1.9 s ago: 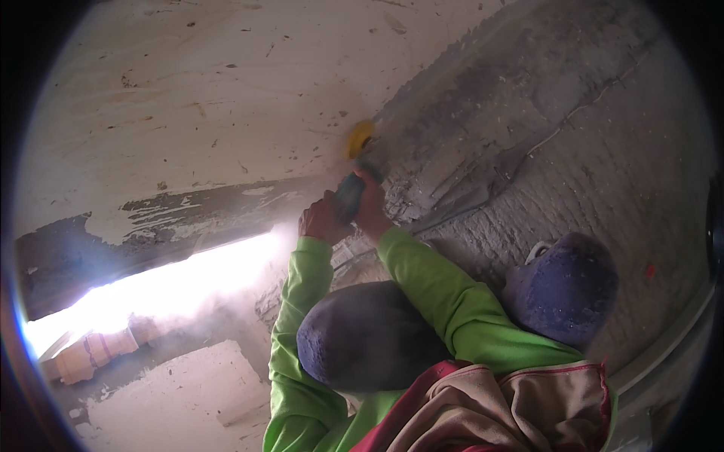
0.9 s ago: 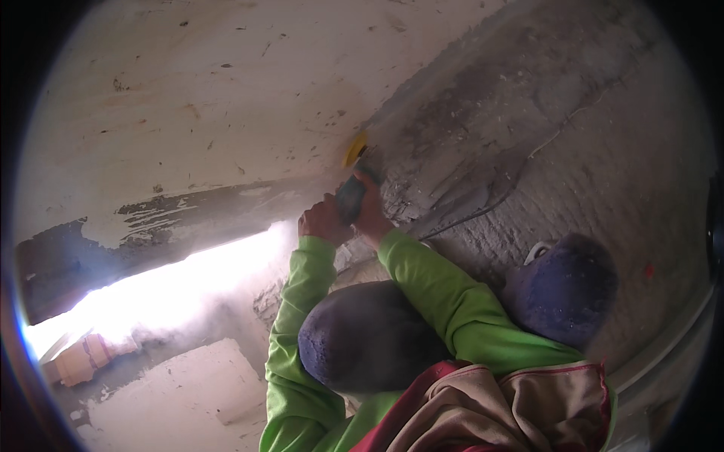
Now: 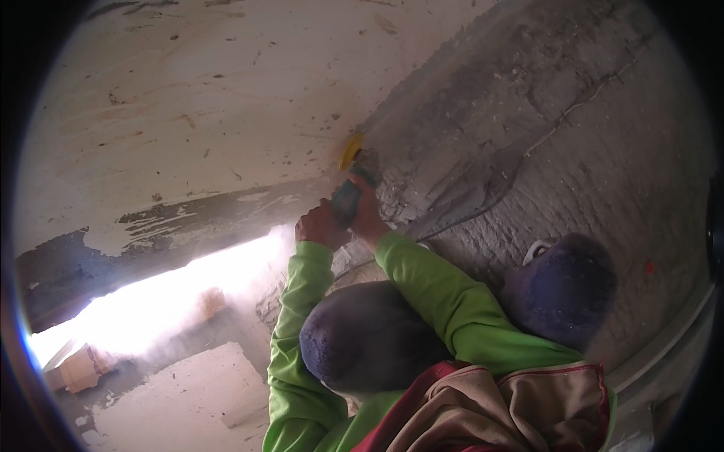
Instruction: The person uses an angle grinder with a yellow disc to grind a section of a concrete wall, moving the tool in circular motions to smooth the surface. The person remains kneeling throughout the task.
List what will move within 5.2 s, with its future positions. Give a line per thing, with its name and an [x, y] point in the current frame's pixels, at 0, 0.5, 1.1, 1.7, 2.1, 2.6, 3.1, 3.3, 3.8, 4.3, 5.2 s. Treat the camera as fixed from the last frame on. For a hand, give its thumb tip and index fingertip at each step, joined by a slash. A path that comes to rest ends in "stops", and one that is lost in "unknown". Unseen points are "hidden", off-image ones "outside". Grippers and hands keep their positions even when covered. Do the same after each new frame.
teal angle grinder with yellow disc: [352, 191] [354, 188] [357, 182] [346, 197] [342, 201] [342, 203] [347, 195] [344, 200] [338, 211] [339, 204] [335, 200]
left hand: [344, 235]/[326, 212] [344, 229]/[329, 206] [346, 221]/[331, 199] [336, 236]/[320, 215] [332, 240]/[317, 219] [334, 243]/[317, 222] [339, 238]/[322, 217] [337, 240]/[320, 219] [332, 250]/[315, 231] [334, 245]/[317, 224] [328, 242]/[312, 220]
right hand: [354, 176]/[345, 181] [358, 173]/[347, 180] [363, 167]/[351, 173] [350, 181]/[339, 189] [346, 186]/[336, 193] [345, 188]/[336, 196] [351, 181]/[342, 189] [348, 185]/[340, 193] [341, 196]/[332, 204] [343, 188]/[336, 194] [340, 183]/[335, 188]

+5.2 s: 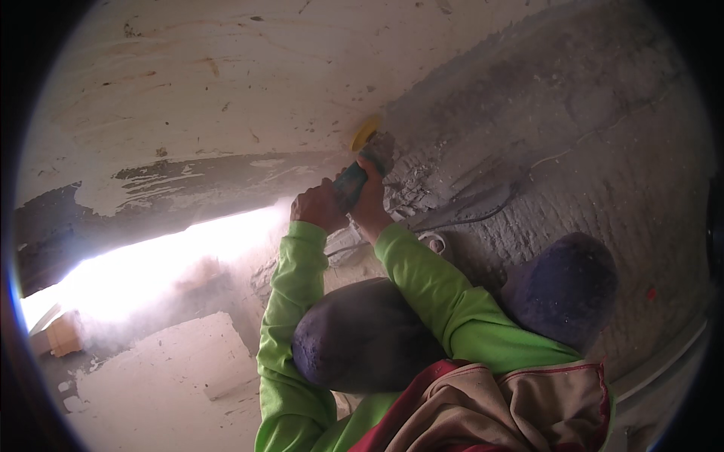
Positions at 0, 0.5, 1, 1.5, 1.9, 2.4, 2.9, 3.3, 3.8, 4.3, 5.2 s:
teal angle grinder with yellow disc: [354, 176] [354, 175] [359, 178] [358, 181] [355, 176] [350, 186] [348, 190] [351, 181] [342, 196] [343, 195] [337, 205]
right hand: [361, 159]/[354, 164] [363, 157]/[356, 161] [366, 160]/[358, 166] [364, 164]/[357, 170] [363, 159]/[356, 163] [352, 170]/[348, 174] [349, 174]/[347, 177] [356, 166]/[351, 168] [344, 181]/[342, 183] [346, 180]/[342, 181] [339, 189]/[337, 192]

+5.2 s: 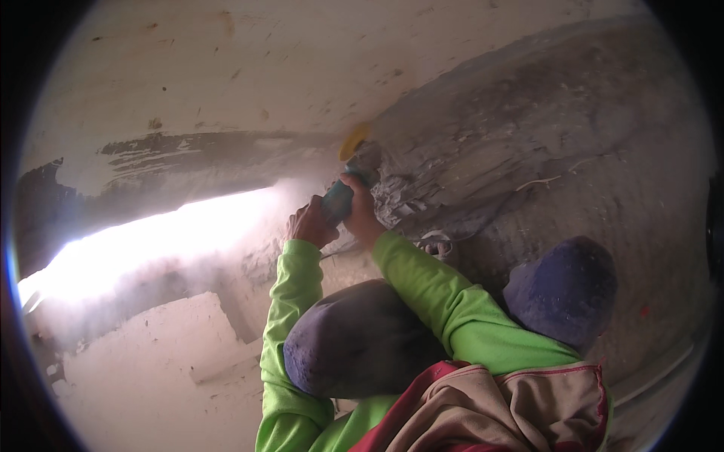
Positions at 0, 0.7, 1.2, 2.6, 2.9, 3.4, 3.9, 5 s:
teal angle grinder with yellow disc: [343, 192] [347, 192] [333, 206] [419, 142] [505, 129] [525, 138] [527, 143] [524, 121]
left hand: [332, 230]/[322, 207] [337, 230]/[324, 208] [328, 247]/[313, 224] [399, 178]/[392, 149] [467, 176]/[468, 134] [496, 206]/[497, 188] [495, 214]/[492, 207] [511, 182]/[479, 127]
right hand: [346, 176]/[343, 178] [348, 176]/[346, 177] [330, 191]/[330, 191] [429, 126]/[420, 126] [525, 116]/[497, 111] [549, 120]/[522, 116] [548, 124]/[522, 119] [542, 103]/[525, 101]

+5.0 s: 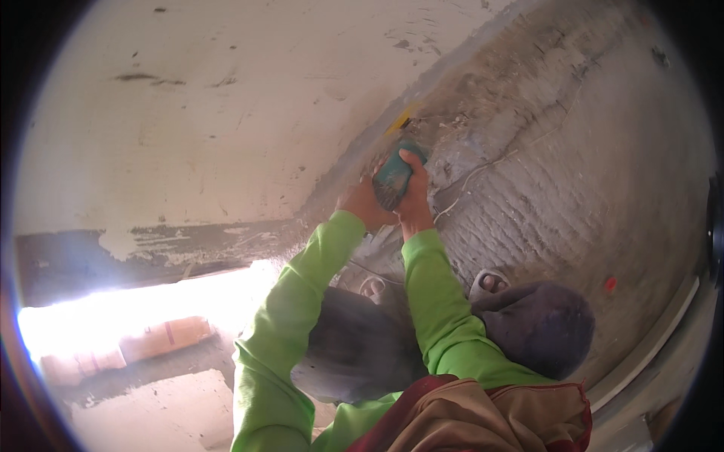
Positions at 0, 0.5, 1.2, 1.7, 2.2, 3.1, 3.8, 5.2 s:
teal angle grinder with yellow disc: [395, 172] [386, 160] [384, 159] [389, 159] [398, 144] [391, 168] [400, 177] [386, 187]
left hand: [395, 222]/[368, 189] [381, 199]/[370, 177] [380, 196]/[371, 176] [381, 197]/[375, 176] [391, 180]/[385, 162] [381, 206]/[367, 179] [403, 211]/[398, 179] [391, 218]/[383, 188]
right hand: [403, 152]/[392, 156] [392, 141]/[388, 145] [391, 137]/[388, 141] [397, 138]/[394, 142] [405, 122]/[401, 128] [400, 147]/[392, 150] [416, 154]/[397, 161] [405, 163]/[382, 168]

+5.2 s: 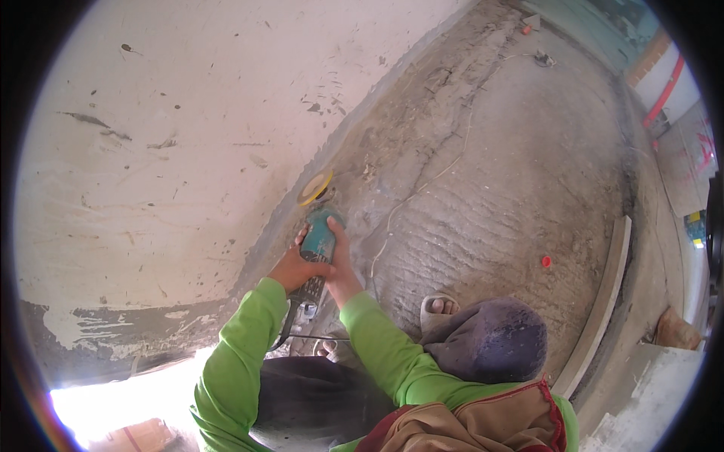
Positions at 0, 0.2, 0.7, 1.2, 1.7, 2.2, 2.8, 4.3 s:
teal angle grinder with yellow disc: [317, 244] [315, 245] [325, 236] [370, 202] [379, 237] [348, 216] [372, 235] [340, 262]
left hand: [329, 270]/[313, 247] [329, 271]/[305, 237] [344, 262]/[321, 230] [388, 239]/[369, 224] [412, 268]/[389, 265] [381, 244]/[374, 250] [407, 281]/[374, 265] [350, 267]/[370, 270]
right hand: [331, 217]/[310, 227] [330, 217]/[309, 227] [350, 206]/[321, 220] [377, 177]/[358, 196] [366, 230]/[368, 242] [339, 205]/[346, 218] [368, 211]/[365, 234] [325, 232]/[325, 256]

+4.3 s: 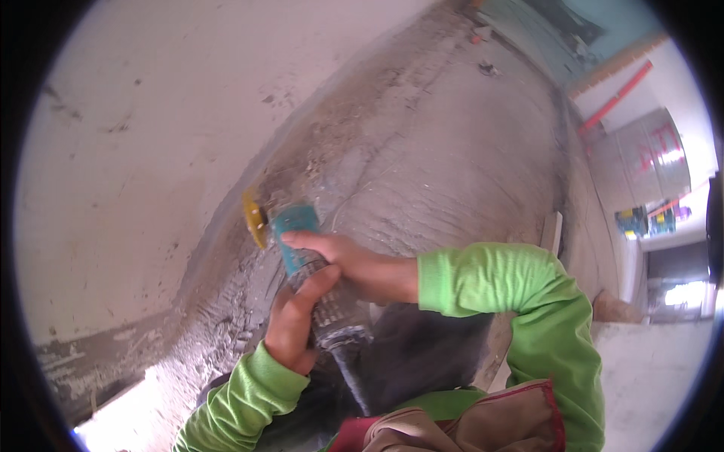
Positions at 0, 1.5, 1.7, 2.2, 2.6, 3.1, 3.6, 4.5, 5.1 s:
left hand: [324, 270]/[339, 271] [303, 261]/[324, 266] [306, 261]/[325, 262] [301, 259]/[321, 265] [304, 261]/[325, 265] [304, 263]/[323, 260] [307, 265]/[321, 264] stops
right hand: [292, 234]/[286, 259] [279, 234]/[273, 249] [280, 232]/[272, 248] [280, 234]/[275, 248] stops

